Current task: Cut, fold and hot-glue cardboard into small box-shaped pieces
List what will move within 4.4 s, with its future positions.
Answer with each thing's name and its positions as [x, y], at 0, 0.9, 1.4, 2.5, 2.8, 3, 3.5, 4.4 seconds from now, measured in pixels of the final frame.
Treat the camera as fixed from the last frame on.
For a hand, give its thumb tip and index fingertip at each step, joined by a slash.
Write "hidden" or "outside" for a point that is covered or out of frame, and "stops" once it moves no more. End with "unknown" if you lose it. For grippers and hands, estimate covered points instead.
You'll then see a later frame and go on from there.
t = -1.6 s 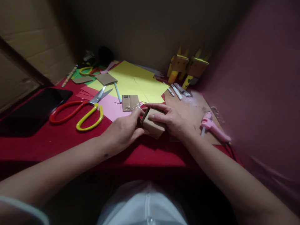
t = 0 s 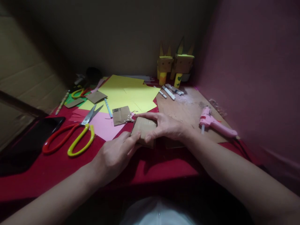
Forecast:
right hand: [141, 141]/[132, 116] [147, 113]/[143, 120] [150, 106]/[142, 117] [147, 109]/[142, 118] [147, 107]/[140, 118] [149, 107]/[142, 117] [149, 110]/[147, 119] [153, 105]/[145, 116]

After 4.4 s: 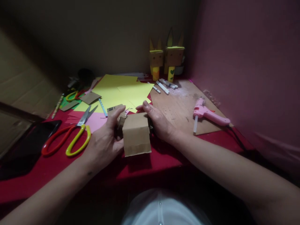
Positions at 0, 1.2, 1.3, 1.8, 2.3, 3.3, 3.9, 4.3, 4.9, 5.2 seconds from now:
folded brown cardboard box: [136, 131] [138, 123] [139, 123] [146, 123] [146, 121] [150, 123] stops
pink hot glue gun: [209, 114] [204, 110] [204, 110] [196, 125] [183, 148] [166, 146] [168, 146] [175, 146] [174, 146] [178, 146]
left hand: [130, 134]/[125, 109] [130, 117]/[137, 111] [129, 117]/[137, 112] [130, 118]/[139, 112] [133, 116]/[141, 113] stops
right hand: [142, 100]/[137, 111] [208, 120]/[205, 107] [208, 119]/[204, 106] unknown

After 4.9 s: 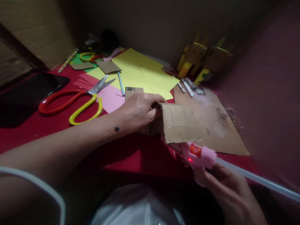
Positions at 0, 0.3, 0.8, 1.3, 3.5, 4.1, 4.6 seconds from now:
pink hot glue gun: [196, 156] [200, 157] [208, 156] [213, 158] [210, 161] [209, 162] [206, 160]
right hand: [196, 165]/[187, 149] [201, 166]/[190, 153] [206, 168]/[197, 154] [209, 168]/[201, 153] [207, 173]/[202, 159] [208, 176]/[201, 160] [206, 176]/[202, 159]

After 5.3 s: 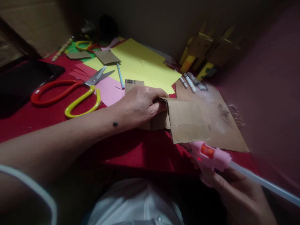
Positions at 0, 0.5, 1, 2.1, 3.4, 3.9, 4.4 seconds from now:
folded brown cardboard box: [183, 121] [183, 120] [184, 122] [186, 121] [188, 122] [183, 120] [173, 121]
pink hot glue gun: [208, 156] [206, 156] [209, 157] [196, 158] [211, 161] [233, 132] [249, 136]
left hand: [163, 103]/[170, 103] [164, 102]/[169, 103] [163, 102]/[168, 104] [164, 102]/[168, 104] [166, 102]/[169, 104] [164, 102]/[172, 102] [164, 106]/[177, 102]
right hand: [206, 169]/[200, 154] [203, 172]/[196, 150] [204, 169]/[198, 154] [193, 168]/[187, 150] [206, 176]/[198, 152] [233, 143]/[232, 126] [214, 122]/[208, 87]

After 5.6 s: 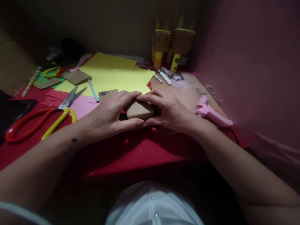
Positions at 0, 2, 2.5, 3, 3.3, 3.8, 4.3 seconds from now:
left hand: [145, 121]/[147, 100] [141, 128]/[140, 126] [139, 127]/[142, 127] unknown
right hand: [143, 124]/[135, 101] [155, 123]/[135, 101] [155, 121]/[136, 102] [156, 120]/[148, 108] [155, 123]/[150, 126] [155, 123]/[147, 126] [161, 119]/[150, 93]

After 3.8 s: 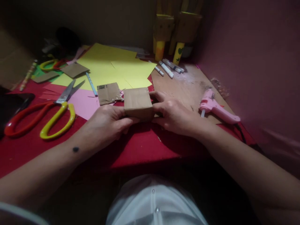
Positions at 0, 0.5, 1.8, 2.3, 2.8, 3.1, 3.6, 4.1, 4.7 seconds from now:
left hand: [139, 121]/[139, 124] [139, 120]/[140, 124] [108, 104]/[103, 98] [113, 104]/[114, 97] [128, 117]/[132, 94] [131, 110]/[132, 92] [134, 106]/[132, 93] [133, 105]/[133, 94] [129, 104]/[133, 96]
right hand: [156, 118]/[147, 121] [162, 114]/[150, 86] [146, 120]/[132, 91] [146, 120]/[133, 92] [146, 120]/[131, 92] [145, 120]/[132, 92] [138, 104]/[131, 93] [134, 93]/[131, 93] [138, 98]/[138, 87]

